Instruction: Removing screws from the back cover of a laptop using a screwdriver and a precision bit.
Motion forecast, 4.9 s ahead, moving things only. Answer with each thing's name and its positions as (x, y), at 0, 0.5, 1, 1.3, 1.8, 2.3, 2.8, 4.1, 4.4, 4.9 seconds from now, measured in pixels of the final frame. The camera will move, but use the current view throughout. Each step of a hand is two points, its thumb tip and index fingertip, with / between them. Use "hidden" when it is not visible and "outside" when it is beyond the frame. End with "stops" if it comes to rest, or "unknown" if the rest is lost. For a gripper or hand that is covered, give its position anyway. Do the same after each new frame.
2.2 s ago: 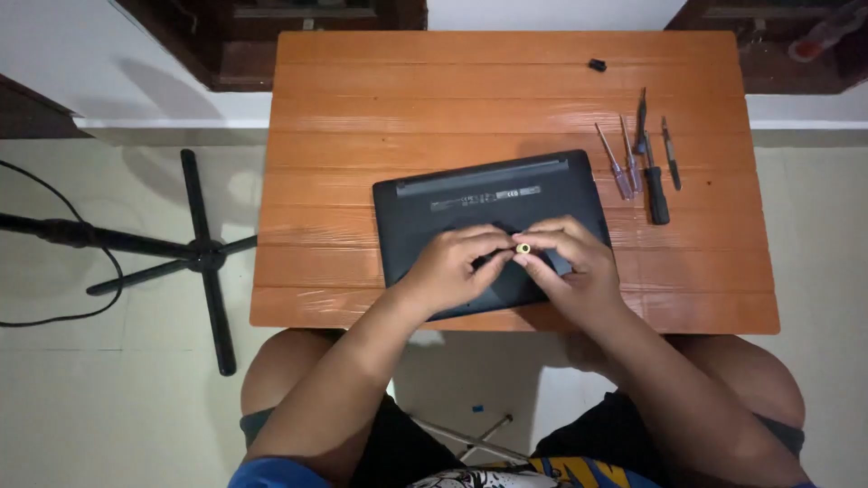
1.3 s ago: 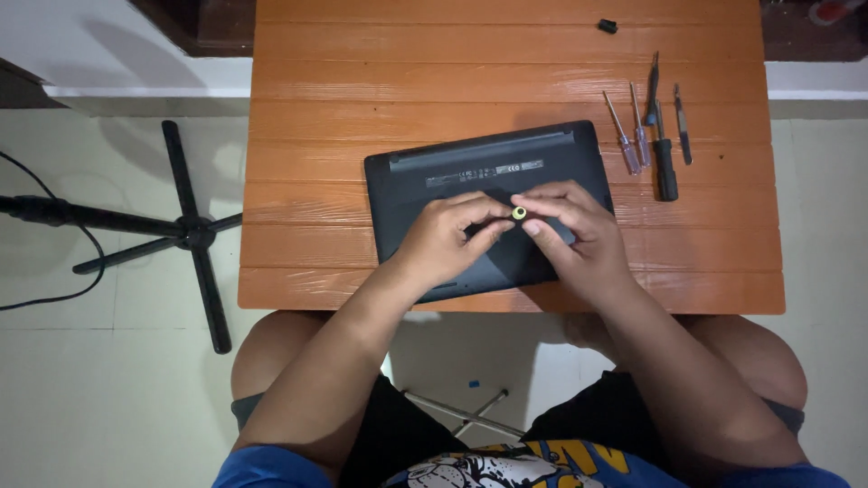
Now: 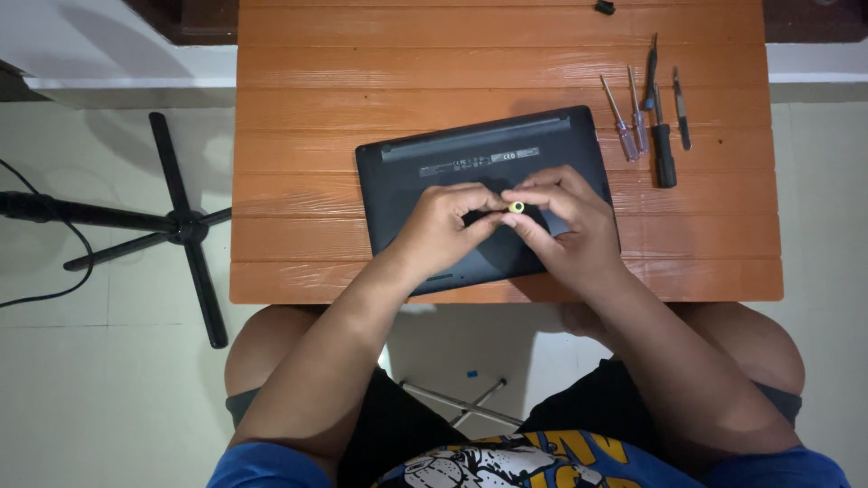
black precision screwdriver with yellow cap: (510, 211) (510, 216) (509, 214) (509, 213) (510, 217) (511, 213) (503, 201) (475, 175) (488, 182) (477, 184)
left hand: (505, 216)/(509, 213) (504, 226)/(501, 215) (503, 222)/(499, 215) (504, 223)/(499, 212) (508, 227)/(494, 218) (500, 217)/(508, 213) (499, 215)/(499, 200) (474, 177)/(470, 139) (487, 188)/(484, 153) (474, 170)/(475, 158)
right hand: (507, 211)/(507, 188) (500, 219)/(508, 205) (503, 218)/(503, 198) (510, 215)/(510, 186) (503, 220)/(511, 203) (507, 213)/(512, 197) (532, 193)/(512, 178) (505, 213)/(503, 202) (500, 216)/(501, 221) (502, 217)/(508, 220)

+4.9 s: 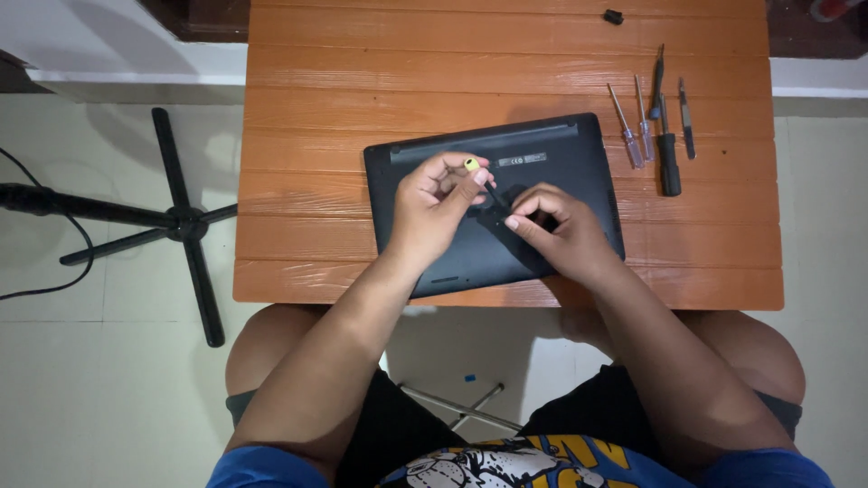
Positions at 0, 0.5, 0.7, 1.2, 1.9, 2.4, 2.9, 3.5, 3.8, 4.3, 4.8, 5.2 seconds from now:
black precision screwdriver with yellow cap: (486, 187) (488, 192) (503, 205) (573, 158) (550, 180) (529, 195) (528, 195) (521, 208) (514, 213) (514, 203) (523, 215) (517, 217)
left hand: (484, 173)/(485, 161) (490, 184)/(483, 171) (512, 203)/(506, 188) (491, 230)/(493, 223) (496, 224)/(493, 223) (481, 239)/(487, 210) (483, 238)/(490, 210) (482, 240)/(487, 209) (485, 229)/(495, 207) (500, 219)/(509, 206) (517, 225)/(530, 209) (509, 221)/(518, 220)
right hand: (509, 221)/(515, 224) (512, 213)/(509, 194) (507, 222)/(511, 209) (560, 176)/(559, 162) (539, 190)/(541, 178) (513, 209)/(510, 195) (512, 208)/(508, 195) (512, 212)/(501, 203) (515, 216)/(500, 208) (521, 213)/(520, 183) (514, 217)/(530, 184) (505, 219)/(516, 203)

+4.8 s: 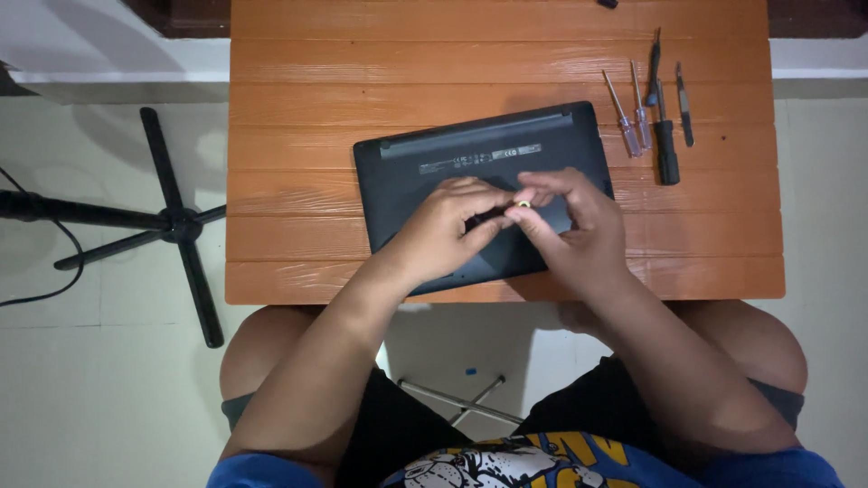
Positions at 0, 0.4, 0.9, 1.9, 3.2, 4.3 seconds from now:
left hand: (510, 219)/(523, 203) (503, 215)/(512, 214) (512, 221)/(521, 193) (505, 214)/(505, 215) (502, 213)/(507, 218) (479, 247)/(483, 182)
right hand: (507, 211)/(522, 177) (498, 214)/(508, 197) (505, 209)/(511, 196) (504, 208)/(510, 196) (503, 210)/(512, 197) (513, 206)/(520, 188)

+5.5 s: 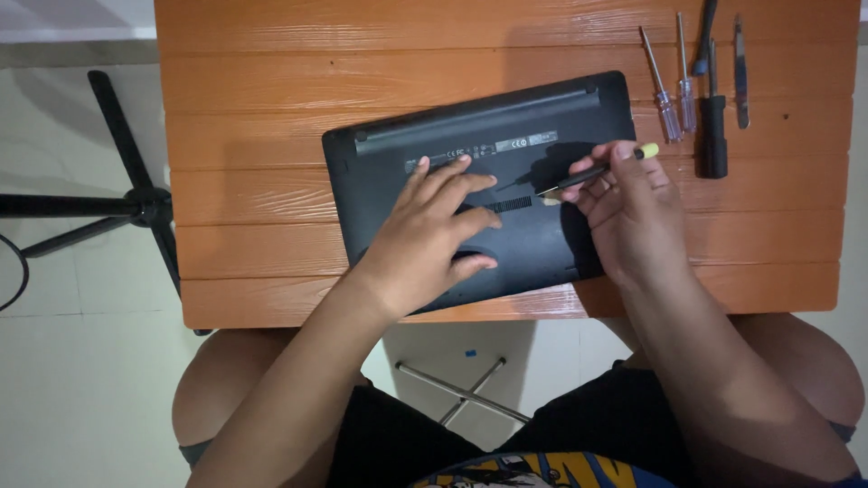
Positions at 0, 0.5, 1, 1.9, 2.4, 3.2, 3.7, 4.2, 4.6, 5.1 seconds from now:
black precision screwdriver with yellow cap: (594, 171) (593, 171) (592, 171) (591, 171) (595, 164) (591, 164) (590, 165) (588, 167) (573, 185) (548, 200)
left hand: (491, 266)/(495, 226) (488, 263)/(493, 230) (486, 266)/(491, 230) (488, 263)/(473, 159) stops
right hand: (621, 147)/(602, 151) (618, 146)/(601, 149) (615, 147)/(599, 151) (615, 147)/(595, 156) (631, 146)/(588, 155) (614, 150)/(585, 152) (608, 152)/(586, 155) (604, 155)/(584, 155) (583, 169)/(570, 172) (560, 188)/(546, 192)

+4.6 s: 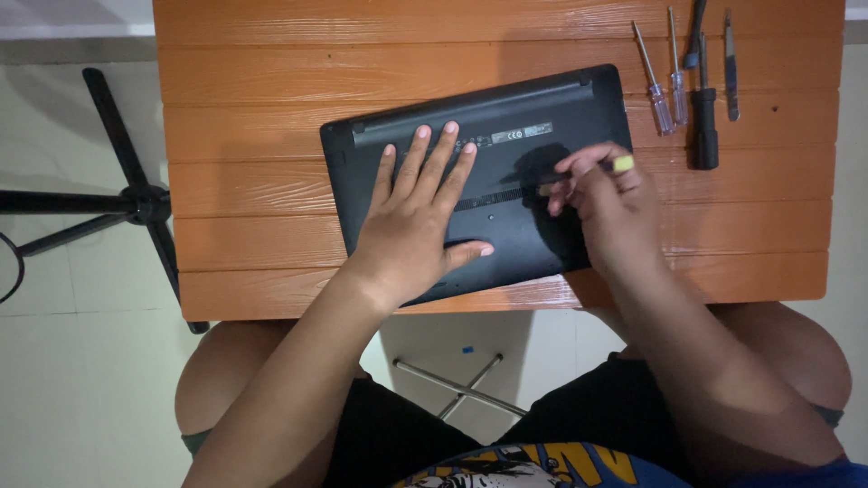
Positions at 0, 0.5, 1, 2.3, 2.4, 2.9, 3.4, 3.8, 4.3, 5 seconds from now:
black precision screwdriver with yellow cap: (570, 175) (544, 190) (543, 191) (577, 171) (569, 169) (568, 167) (567, 169) (567, 166) (565, 162) (567, 159)
left hand: (489, 247)/(470, 150) (489, 247)/(470, 150) (488, 247)/(469, 149) (495, 221)/(491, 206) (495, 222)/(492, 206) (493, 219)/(489, 174) (499, 217)/(494, 192) (500, 216)/(486, 203) stops
right hand: (579, 159)/(567, 162) (556, 178)/(543, 182) (558, 178)/(542, 185) (576, 164)/(573, 155) (570, 164)/(568, 155) (574, 159)/(569, 153) (572, 160)/(565, 155) (571, 160)/(564, 151) (572, 160)/(565, 149) (560, 164)/(566, 149)

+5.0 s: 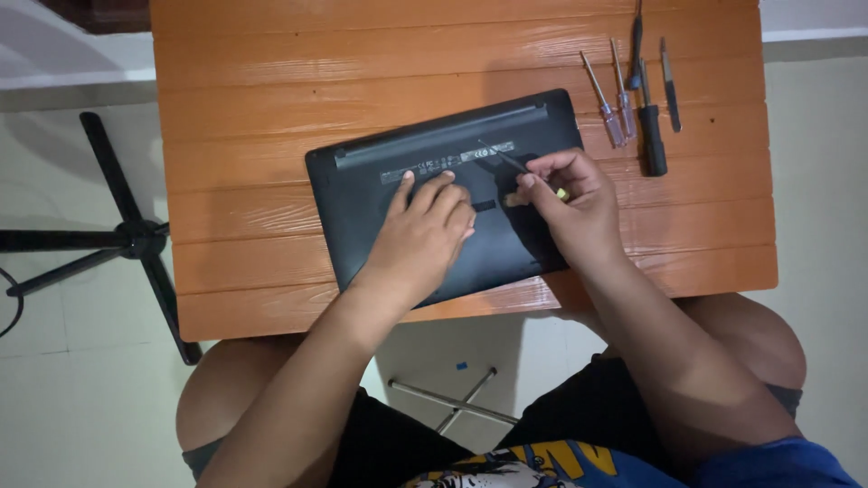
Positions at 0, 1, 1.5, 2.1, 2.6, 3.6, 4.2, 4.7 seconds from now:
black precision screwdriver with yellow cap: (526, 171) (598, 132) (590, 136) stops
small screwdriver with clear purple handle: (621, 89) (621, 89) (621, 89) (619, 87) (519, 183) (514, 198) (504, 204) (487, 217)
left hand: (477, 227)/(463, 218) (467, 235)/(462, 221) (466, 234)/(465, 219) (467, 234)/(466, 219) (432, 183)/(434, 133) (437, 173)/(454, 158) (449, 185)/(456, 168) (498, 229)/(514, 183)
right hand: (526, 178)/(531, 164) (600, 161)/(592, 139) (634, 140)/(635, 129) (634, 112)/(642, 122) (566, 181)/(566, 175) (513, 186)/(502, 173) (497, 196)/(487, 182) (487, 227)/(471, 203)

